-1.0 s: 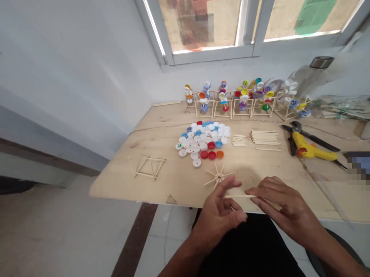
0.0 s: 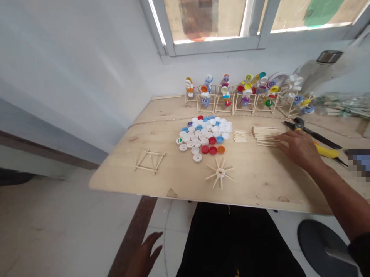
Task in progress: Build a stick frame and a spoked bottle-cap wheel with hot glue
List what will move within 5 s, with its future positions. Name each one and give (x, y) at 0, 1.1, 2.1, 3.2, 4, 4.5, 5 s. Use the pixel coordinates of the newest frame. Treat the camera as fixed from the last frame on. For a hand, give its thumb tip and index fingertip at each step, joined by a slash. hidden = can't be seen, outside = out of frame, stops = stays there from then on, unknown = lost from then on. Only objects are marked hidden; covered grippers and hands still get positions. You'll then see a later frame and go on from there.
wooden stick frame: (150, 161) (150, 161) (150, 161) (150, 161) (150, 161) (149, 160) (171, 162)
left hand: (166, 243)/(163, 236) (174, 248)/(170, 248) (210, 179)/(211, 176) (200, 168)/(203, 168) (194, 160)/(198, 155) (154, 168)/(147, 164) (178, 170)/(178, 172)
right hand: (274, 142)/(274, 140) (267, 186)/(261, 178) (236, 160)/(233, 158) stops

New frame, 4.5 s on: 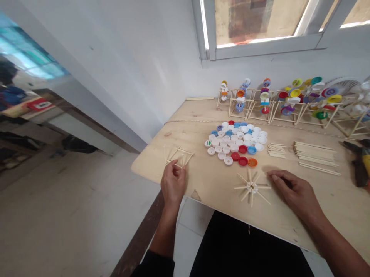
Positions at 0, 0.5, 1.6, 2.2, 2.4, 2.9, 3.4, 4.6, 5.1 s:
wooden stick frame: (179, 158) (198, 164) (206, 167) stops
left hand: (184, 167)/(178, 162) (205, 175)/(205, 176) (235, 196)/(238, 192) (241, 189)/(244, 189) (242, 189)/(244, 190) (247, 194)/(249, 188) (247, 196)/(250, 190) (244, 194)/(250, 188) (237, 191)/(244, 190)

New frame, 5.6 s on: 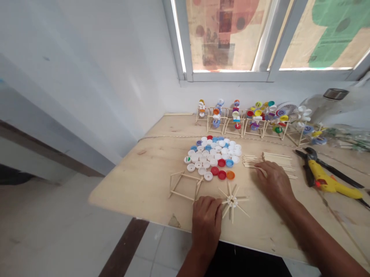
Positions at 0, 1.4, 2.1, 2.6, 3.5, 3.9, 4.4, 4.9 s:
white bottle cap: (208, 176) (208, 176) (208, 176) (208, 176) (208, 176) (231, 175) (258, 181) (259, 183)
right hand: (258, 170)/(254, 169) (278, 169)/(278, 169) (278, 168)/(278, 170) (273, 165)/(273, 166) (208, 178)/(207, 177) (231, 178)/(230, 173) (258, 182)/(256, 181) (271, 188)/(268, 184)

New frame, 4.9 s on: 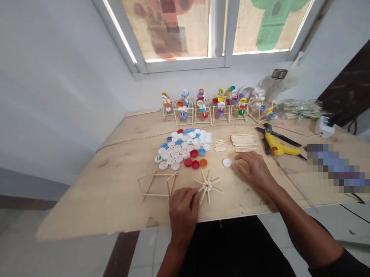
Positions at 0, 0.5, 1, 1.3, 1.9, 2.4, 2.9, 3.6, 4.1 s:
yellow hot glue gun: (277, 147) (277, 147) (275, 146) (276, 144) (280, 150) (250, 165) (248, 167) (247, 169) (246, 169)
right hand: (238, 164)/(235, 161) (282, 163)/(281, 159) (284, 153)/(283, 144) (281, 151)/(280, 142) (270, 157)/(267, 154) (244, 174)/(240, 173) (242, 177)/(239, 175) (240, 180)/(238, 177) (240, 183)/(237, 178)

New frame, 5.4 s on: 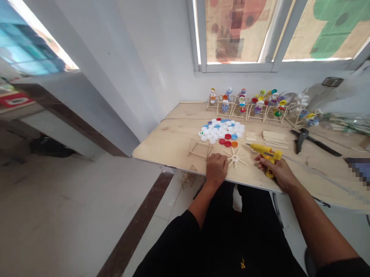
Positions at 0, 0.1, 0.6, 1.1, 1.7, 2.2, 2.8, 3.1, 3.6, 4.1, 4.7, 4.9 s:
yellow hot glue gun: (267, 153) (267, 153) (266, 154) (266, 155) (265, 164) (261, 161) (259, 161) (258, 160) (258, 160) (259, 162) stops
right hand: (259, 158)/(257, 158) (259, 158)/(257, 158) (259, 159)/(257, 158) (258, 161)/(255, 161) (257, 168)/(258, 173) (255, 165)/(258, 171) (254, 166)/(258, 170) (253, 165)/(256, 168) (253, 164)/(257, 169) (254, 165)/(260, 171) (253, 168)/(259, 173) (252, 167)/(258, 173)

